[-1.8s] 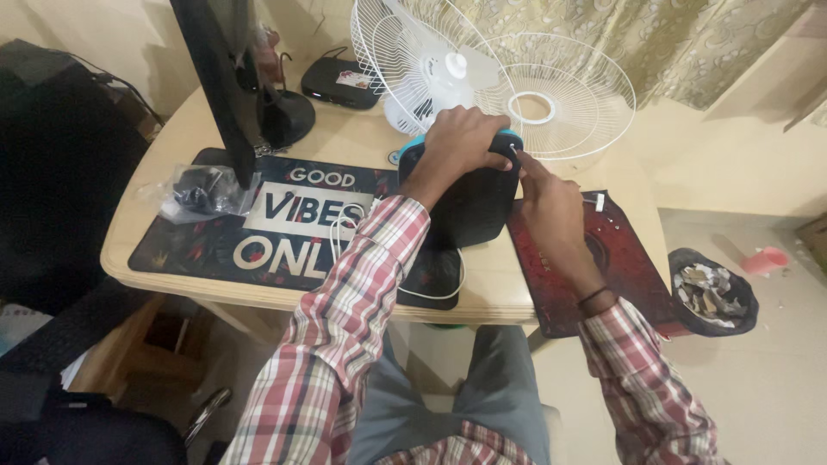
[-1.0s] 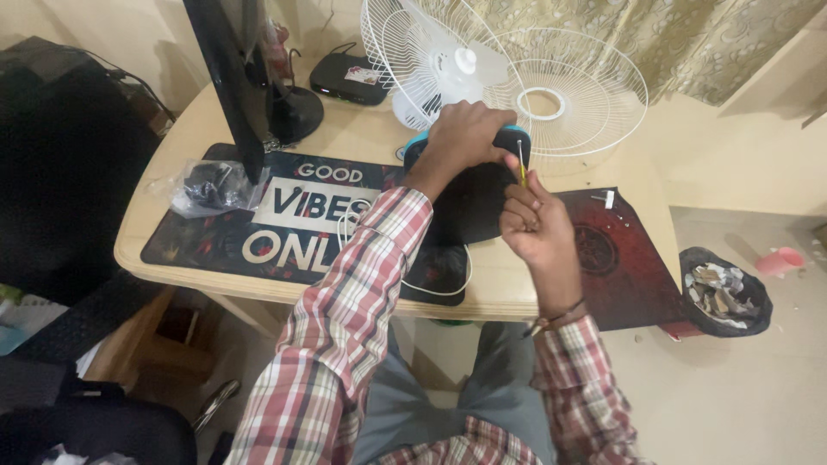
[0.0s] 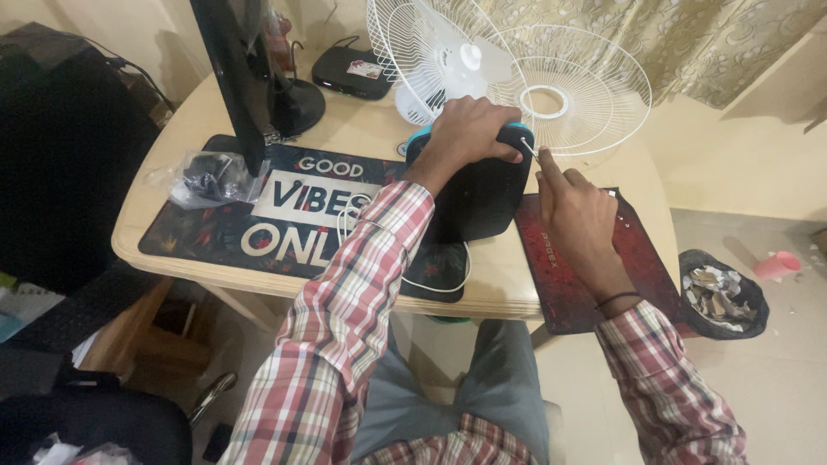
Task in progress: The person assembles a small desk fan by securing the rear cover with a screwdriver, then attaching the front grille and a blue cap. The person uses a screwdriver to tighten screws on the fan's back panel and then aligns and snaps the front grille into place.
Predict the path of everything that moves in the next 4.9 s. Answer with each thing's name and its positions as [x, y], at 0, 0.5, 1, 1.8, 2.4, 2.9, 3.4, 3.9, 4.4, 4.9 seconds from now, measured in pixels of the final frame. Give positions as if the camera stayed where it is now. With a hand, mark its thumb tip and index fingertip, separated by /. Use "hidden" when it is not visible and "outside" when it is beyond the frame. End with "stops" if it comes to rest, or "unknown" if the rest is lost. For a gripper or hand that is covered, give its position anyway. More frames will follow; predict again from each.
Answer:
yellow-handled screwdriver: [539, 160] [539, 164] [534, 166] [554, 170] [537, 161] [536, 159] [538, 160] stops
right hand: [541, 177]/[543, 147] [540, 183]/[545, 146] [543, 167]/[522, 171] [554, 176]/[544, 156] [540, 179]/[534, 150] [539, 178]/[534, 149] [541, 175]/[538, 147] [547, 186]/[539, 146] [562, 186]/[542, 143] [543, 188]/[539, 145]

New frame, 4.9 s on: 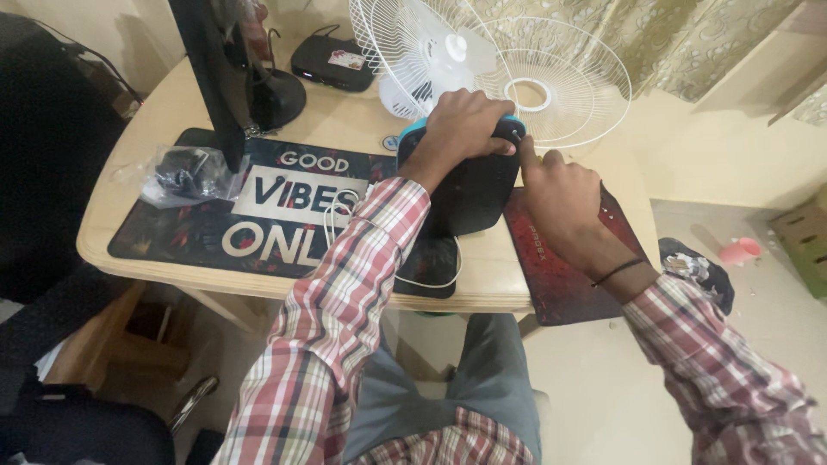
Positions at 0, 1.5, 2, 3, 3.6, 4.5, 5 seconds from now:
yellow-handled screwdriver: [535, 156] [536, 157] [530, 154] [537, 153] [524, 169] [525, 157] [531, 162]
right hand: [536, 182]/[532, 140] [533, 167]/[540, 151] [529, 163]/[533, 144] [534, 174]/[541, 163] [527, 153]/[508, 158] [527, 172]/[527, 145] [528, 187]/[528, 140]

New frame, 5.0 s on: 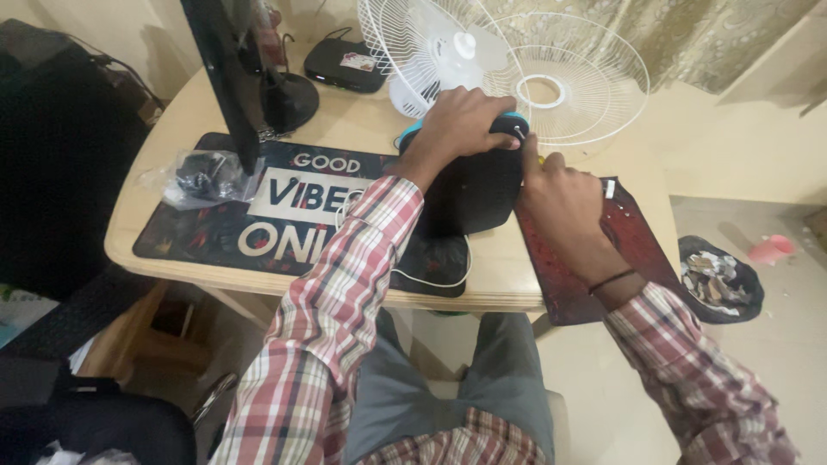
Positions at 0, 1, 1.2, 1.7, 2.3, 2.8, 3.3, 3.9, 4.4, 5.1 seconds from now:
right hand: [535, 182]/[534, 134] [538, 163]/[528, 154] [540, 170]/[547, 140] [533, 166]/[532, 136] [546, 178]/[539, 133] [541, 175]/[539, 133] [523, 151]/[524, 140] [540, 164]/[535, 147] [533, 168]/[533, 140] [545, 176]/[537, 133]

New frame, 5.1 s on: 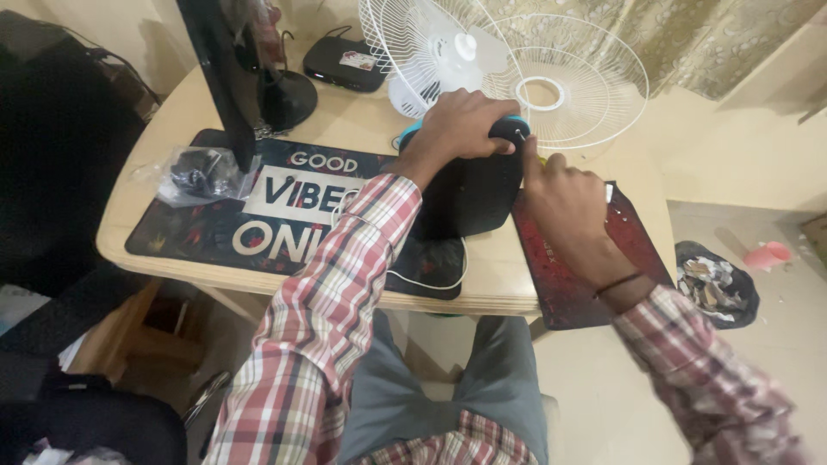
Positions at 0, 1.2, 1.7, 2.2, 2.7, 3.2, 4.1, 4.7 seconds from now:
yellow-handled screwdriver: [538, 158] [524, 163] [574, 152] [530, 150] [533, 152] [538, 156] [531, 162] [543, 157]
right hand: [540, 178]/[534, 135] [534, 155]/[517, 148] [571, 163]/[576, 158] [532, 167]/[535, 141] [535, 167]/[539, 139] [538, 172]/[543, 138] [534, 152]/[513, 160] [536, 161]/[549, 156]

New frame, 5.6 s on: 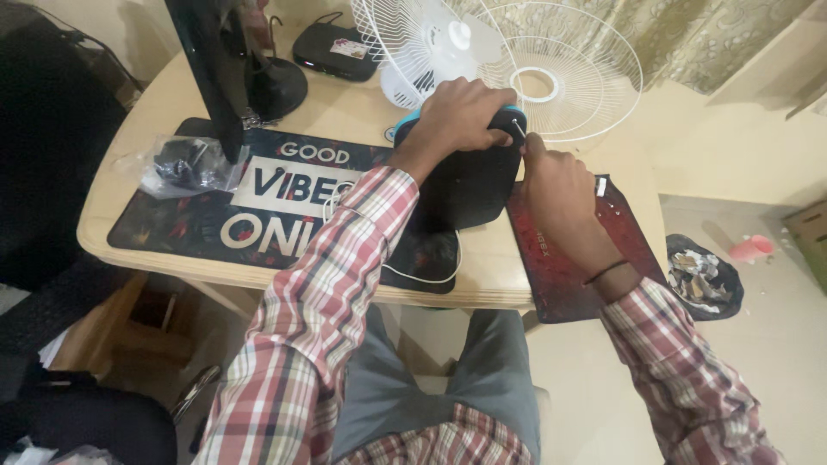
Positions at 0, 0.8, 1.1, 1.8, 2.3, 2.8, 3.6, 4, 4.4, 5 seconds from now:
yellow-handled screwdriver: [530, 147] [533, 160] [592, 210] [608, 244] [596, 243] [550, 226] [547, 225] [557, 224] stops
left hand: [506, 143]/[505, 105] [506, 141]/[506, 104] [510, 139]/[502, 102] [518, 128]/[502, 96] [510, 190]/[512, 159] [440, 250]/[442, 242] [400, 234]/[387, 209] [418, 212]/[394, 182] [414, 224]/[399, 184] [420, 227]/[402, 184]
right hand: [524, 152]/[533, 150] [534, 154]/[514, 155] [585, 211]/[575, 202] [597, 257]/[598, 226] [590, 253]/[596, 247] [551, 232]/[554, 224] [549, 236]/[552, 223] [559, 233]/[560, 223] [555, 234]/[558, 223] [552, 237]/[555, 224]

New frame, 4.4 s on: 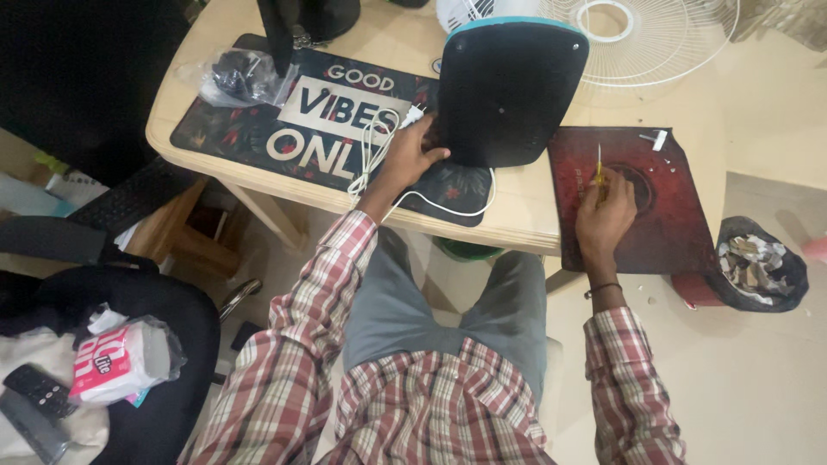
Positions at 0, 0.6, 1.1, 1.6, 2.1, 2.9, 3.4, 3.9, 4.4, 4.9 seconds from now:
yellow-handled screwdriver: [600, 174] [595, 177] [595, 174] [712, 178] [677, 138] [670, 138] [694, 159] [652, 178] [682, 178] [712, 202]
small metal screw: hidden hidden hidden hidden hidden hidden hidden [629, 165] [597, 148] [632, 161]
small metal screw: hidden hidden hidden hidden hidden hidden hidden [630, 168] [652, 165] [692, 177]
left hand: [447, 156]/[437, 112] [452, 160]/[440, 111] [455, 156]/[440, 112] [447, 139]/[419, 96] [455, 143]/[434, 108] [469, 164]/[458, 135] [551, 180]/[553, 162] [627, 174]/[630, 156] [597, 150]/[599, 140] [621, 166]/[620, 160]
right hand: [595, 183]/[601, 171] [591, 186]/[597, 172] [592, 184]/[599, 171] [683, 176]/[696, 173] [656, 144]/[669, 135] [663, 137]/[671, 136] [674, 153]/[672, 155] [635, 170]/[633, 169] [658, 170]/[663, 167] [696, 184]/[699, 180]

